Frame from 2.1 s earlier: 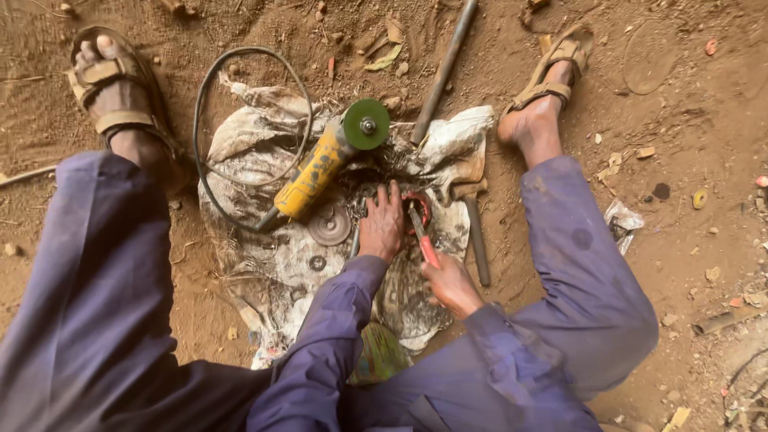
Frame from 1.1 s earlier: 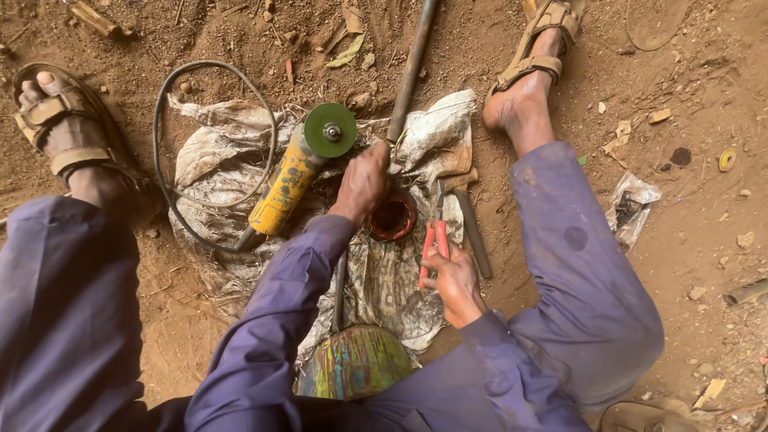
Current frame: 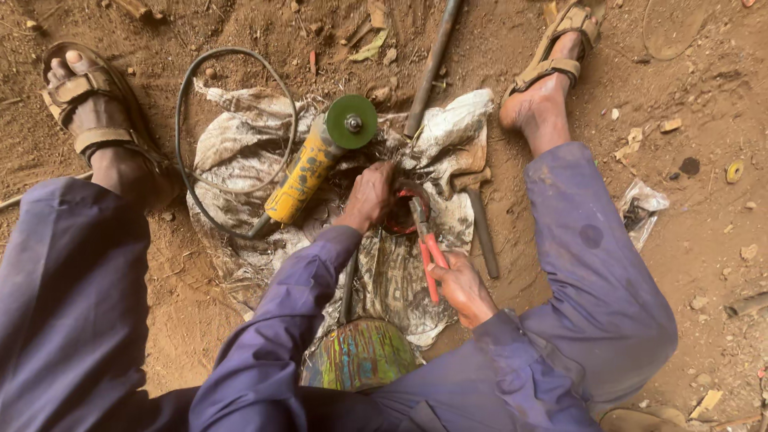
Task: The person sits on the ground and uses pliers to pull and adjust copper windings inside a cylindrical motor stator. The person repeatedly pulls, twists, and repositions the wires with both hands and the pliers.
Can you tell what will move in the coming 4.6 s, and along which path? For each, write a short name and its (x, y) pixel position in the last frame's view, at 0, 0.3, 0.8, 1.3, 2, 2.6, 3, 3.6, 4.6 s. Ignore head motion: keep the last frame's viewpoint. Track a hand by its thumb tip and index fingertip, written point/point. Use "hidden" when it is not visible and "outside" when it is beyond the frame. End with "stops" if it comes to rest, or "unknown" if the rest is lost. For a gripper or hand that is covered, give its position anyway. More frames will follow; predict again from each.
red-handled pliers: (425, 236) (417, 236) (415, 232) (413, 232) (420, 230) (419, 243) (448, 236) (421, 235) (424, 232)
left hand: (394, 180)/(390, 177) (379, 207)/(394, 196) (372, 212)/(402, 198) (374, 214)/(401, 197) (371, 220)/(403, 197) (392, 236)/(376, 183) (391, 220)/(381, 185) (387, 207)/(379, 198) (396, 212)/(376, 191)
right hand: (428, 265)/(422, 267) (421, 265)/(414, 261) (421, 260)/(412, 247) (420, 266)/(415, 261) (425, 265)/(424, 257) (425, 271)/(439, 290) (453, 273)/(446, 262) (436, 271)/(442, 278) (438, 265)/(444, 267)

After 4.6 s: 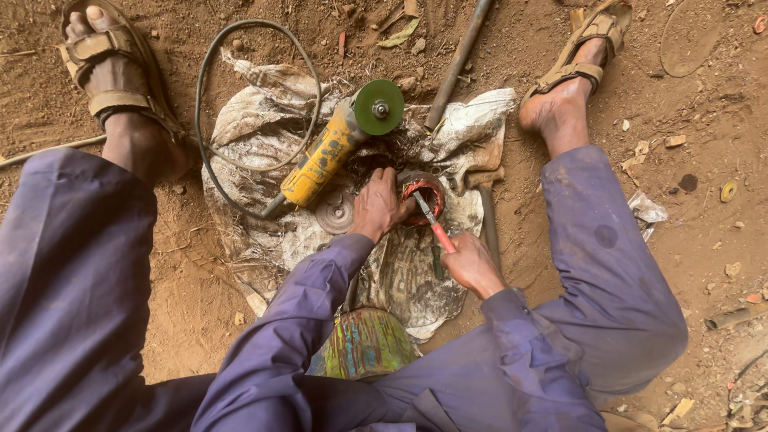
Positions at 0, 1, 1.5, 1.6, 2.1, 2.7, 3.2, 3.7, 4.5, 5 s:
red-handled pliers: (434, 224) (438, 230) (435, 224) (435, 227) (484, 217) (439, 228) (438, 227) (447, 257) (445, 230) (444, 230)
left hand: (408, 202)/(389, 180) (420, 234)/(395, 177) (419, 226)/(400, 175) (410, 222)/(398, 176) (408, 224)/(392, 166) (419, 228)/(398, 170) (418, 228)/(397, 168) (421, 220)/(397, 162) (407, 207)/(395, 172) (416, 214)/(398, 180)
right hand: (446, 258)/(451, 261) (455, 263)/(457, 266) (445, 254)/(441, 232) (447, 269)/(445, 237) (481, 259)/(472, 242) (460, 260)/(460, 263) (459, 261)/(460, 262) (453, 286)/(452, 253) (466, 264)/(466, 251) (465, 259)/(467, 252)

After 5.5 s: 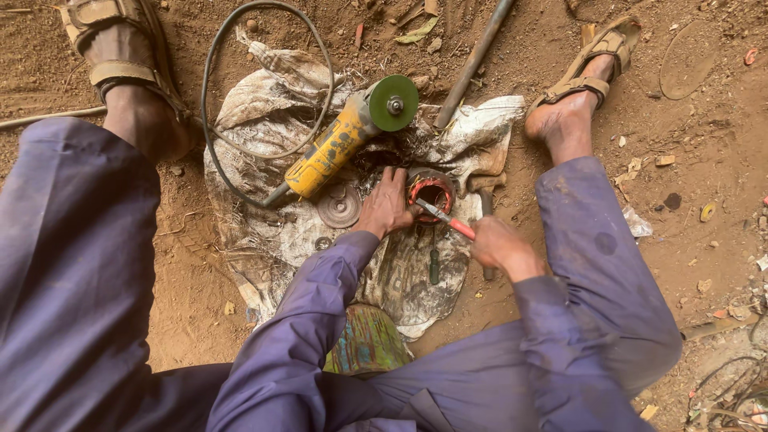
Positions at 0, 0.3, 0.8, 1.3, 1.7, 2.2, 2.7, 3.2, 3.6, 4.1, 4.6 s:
red-handled pliers: (450, 221) (453, 219) (450, 224) (450, 262) (490, 241) (477, 230) (504, 215) (536, 222) (542, 230) (565, 232) (566, 238)
left hand: (421, 213)/(403, 176) (424, 225)/(402, 183) (430, 235)/(404, 169) (421, 212)/(408, 158) (399, 205)/(395, 171) (409, 189)/(408, 186) (397, 187)/(400, 191) (392, 218)/(377, 183) (371, 227)/(376, 220) (379, 240)/(380, 239) (380, 227)/(381, 223)
right hand: (483, 245)/(479, 245) (481, 242)/(477, 239) (462, 252)/(462, 240) (460, 296)/(474, 302) (487, 284)/(482, 253) (473, 272)/(467, 241) (490, 260)/(493, 220) (519, 275)/(520, 225) (524, 280)/(521, 228) (537, 284)/(543, 229) (542, 292)/(546, 233)

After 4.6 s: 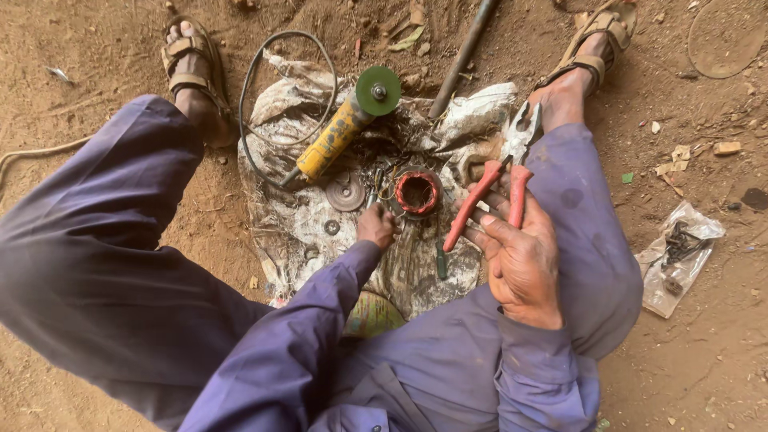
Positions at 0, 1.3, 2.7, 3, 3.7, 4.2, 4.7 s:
red-handled pliers: (508, 164) (507, 168) (473, 198) stops
left hand: (388, 215)/(391, 214) (404, 226)/(395, 209) (405, 205)/(399, 207) (398, 203)/(397, 202) (413, 215)/(411, 215) (414, 207)/(407, 214) (382, 174)/(381, 181)
right hand: (486, 219)/(494, 167) (486, 222)/(492, 175) (471, 252)/(472, 215) (472, 248)/(473, 211) (464, 248)/(463, 209) stops

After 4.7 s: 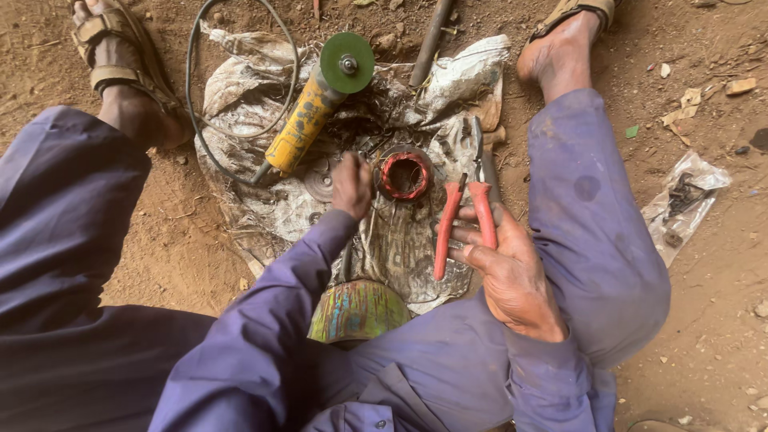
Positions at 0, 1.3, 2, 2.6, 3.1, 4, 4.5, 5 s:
red-handled pliers: (467, 182) (462, 183) (462, 183) (460, 185) (466, 183) (472, 183) (476, 184) (510, 175)
left hand: (365, 154)/(365, 162) (382, 178)/(383, 176) (395, 185)/(382, 189) (389, 189)/(381, 184) (346, 144)/(356, 129) (390, 152)/(382, 157) (389, 152)/(380, 150) (398, 169)/(400, 156)
right hand: (464, 249)/(462, 197) (463, 252)/(466, 190) (464, 251)/(468, 190) (464, 254)/(465, 197) (466, 252)/(467, 197) (474, 256)/(474, 195) (481, 260)/(479, 195) (500, 255)/(504, 189)

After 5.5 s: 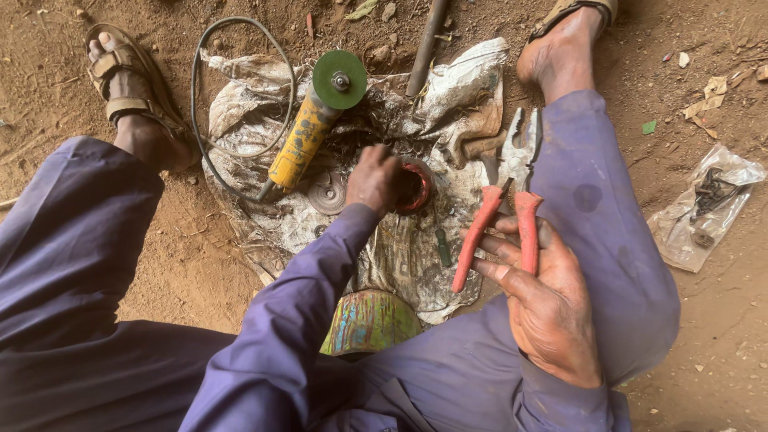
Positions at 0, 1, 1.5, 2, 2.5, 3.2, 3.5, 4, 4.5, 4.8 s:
red-handled pliers: (510, 187) (513, 180) (518, 177) (510, 177) (479, 182) (439, 214) (439, 229) (429, 223) (435, 219) (431, 215)
left hand: (396, 182)/(399, 162) (381, 172)/(378, 174) (387, 175)/(368, 163) (385, 202)/(383, 191) (361, 155)/(358, 159) (397, 212)/(404, 214) (399, 211)/(404, 207) (397, 215)/(403, 212) (405, 218)/(408, 214) (404, 214)/(409, 206)
right hand: (501, 268)/(506, 210) (504, 265)/(505, 204) (507, 259)/(508, 202) (502, 264)/(500, 211) (484, 257)/(481, 202) (457, 267)/(442, 223) (466, 262)/(451, 244) (472, 252)/(445, 229) (474, 246)/(444, 224) (467, 239)/(439, 218)

